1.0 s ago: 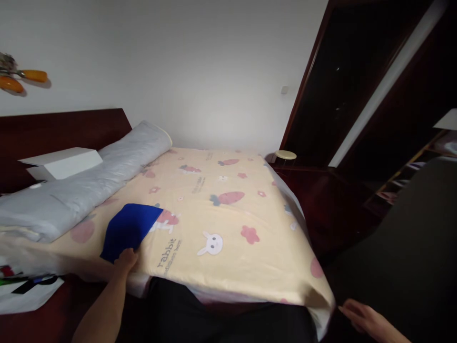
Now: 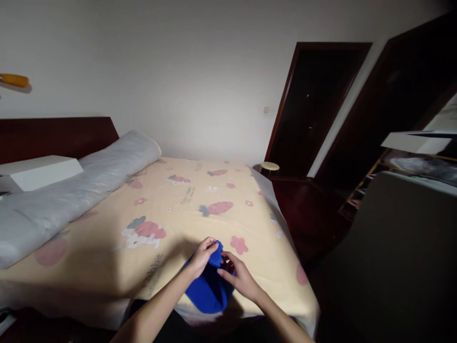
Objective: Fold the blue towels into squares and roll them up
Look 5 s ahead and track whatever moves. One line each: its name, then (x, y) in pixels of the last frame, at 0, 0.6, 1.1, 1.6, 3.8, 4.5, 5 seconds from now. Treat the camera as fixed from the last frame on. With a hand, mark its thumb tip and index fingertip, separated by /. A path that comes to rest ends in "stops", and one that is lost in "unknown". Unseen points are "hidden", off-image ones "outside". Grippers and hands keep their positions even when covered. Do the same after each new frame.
blue towel: (210, 284) (217, 284) (219, 274) (229, 264) (217, 253) (216, 263) (216, 265)
left hand: (219, 243)/(218, 245) (228, 260)/(224, 258) (212, 243)/(208, 243) (173, 219)/(170, 221) (146, 268)/(137, 273) (138, 281)/(129, 288) (138, 282)/(128, 287)
right hand: (219, 270)/(219, 256) (230, 267)/(227, 268) (259, 257)/(258, 260) (294, 253)/(298, 257) (291, 286)/(293, 285) unknown

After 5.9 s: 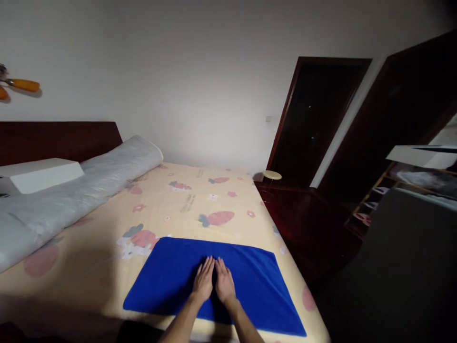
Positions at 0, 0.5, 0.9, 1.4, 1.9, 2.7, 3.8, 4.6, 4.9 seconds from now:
left hand: (207, 274)/(214, 259) (175, 282)/(173, 269) (147, 280)/(145, 267) (203, 285)/(208, 270) (152, 279)/(153, 266) (177, 274)/(176, 262) (174, 252)/(173, 243) (166, 241)/(161, 237) (198, 251)/(200, 240)
right hand: (220, 276)/(216, 261) (247, 293)/(247, 280) (266, 293)/(268, 282) (219, 288)/(217, 274) (269, 288)/(271, 278) (249, 278)/(250, 269) (257, 262)/(258, 253) (271, 263)/(274, 256) (229, 257)/(226, 247)

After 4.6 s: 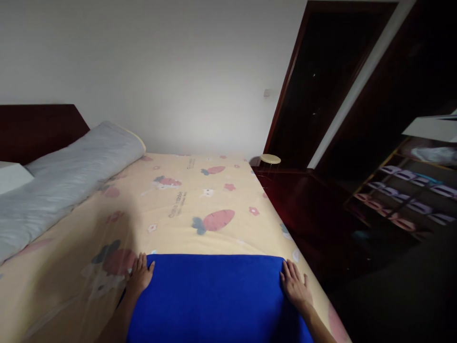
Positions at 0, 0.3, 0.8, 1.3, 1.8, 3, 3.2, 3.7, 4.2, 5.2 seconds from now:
left hand: (151, 261)/(145, 254) (194, 271)/(195, 255) (165, 266)/(162, 253) (154, 265)/(149, 255) (211, 274)/(214, 258) (208, 312)/(214, 294) (190, 315)/(194, 294) (121, 331)/(119, 308) (206, 325)/(211, 303) (162, 329)/(156, 307)
right hand: (283, 274)/(285, 263) (233, 275)/(228, 260) (261, 270)/(264, 257) (275, 269)/(281, 258) (219, 275)/(218, 260) (217, 308)/(217, 288) (240, 312)/(243, 290) (301, 322)/(306, 307) (213, 328)/(208, 304) (246, 332)/(251, 307)

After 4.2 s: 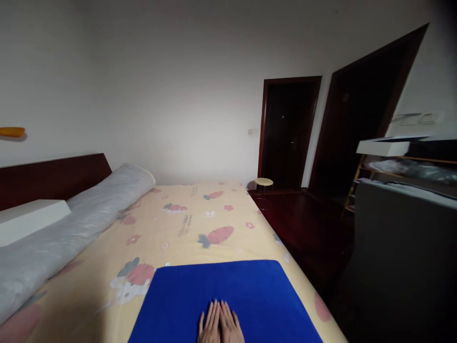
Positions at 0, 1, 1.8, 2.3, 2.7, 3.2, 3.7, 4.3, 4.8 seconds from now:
left hand: (215, 324)/(218, 304) (178, 326)/(172, 309) (141, 339)/(123, 336) (202, 307)/(198, 291) (180, 316)/(177, 300) (174, 306)/(171, 289) (188, 306)/(187, 291) (210, 306)/(212, 288) (184, 277)/(182, 266)
right hand: (221, 325)/(216, 305) (248, 322)/(252, 304) (295, 330)/(302, 316) (235, 314)/(235, 296) (256, 307)/(259, 292) (264, 304)/(269, 292) (252, 299)/(254, 285) (221, 309)/(218, 293) (244, 275)/(245, 264)

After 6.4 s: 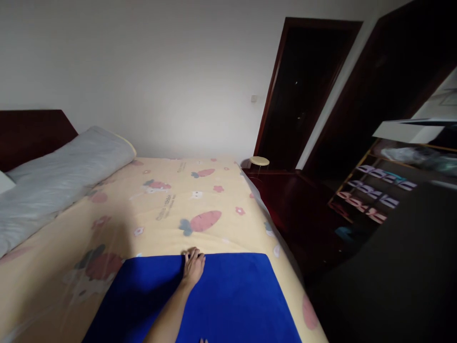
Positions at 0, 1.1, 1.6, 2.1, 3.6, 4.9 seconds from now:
blue towel: (196, 300) (196, 298) (205, 273) (175, 241) (150, 273) (163, 296)
left hand: (203, 258)/(206, 256) (201, 256)/(204, 253) (172, 201)/(170, 202) (90, 186)/(70, 190) (32, 221)/(40, 204) (61, 265)/(65, 259)

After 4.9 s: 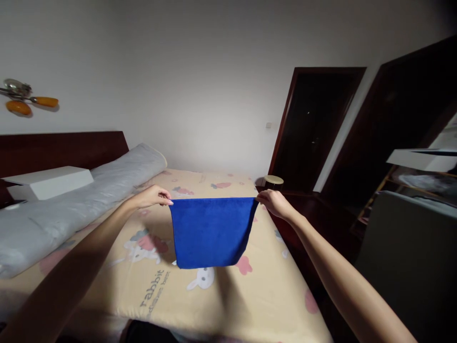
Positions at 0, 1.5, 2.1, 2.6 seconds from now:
blue towel: (212, 232) (213, 275) stops
left hand: (174, 204)/(171, 205) (176, 312)/(177, 316) (203, 292)/(209, 287) (200, 305)/(200, 284)
right hand: (255, 197)/(256, 203) (252, 316)/(252, 323) (228, 302)/(220, 295) (221, 306)/(224, 288)

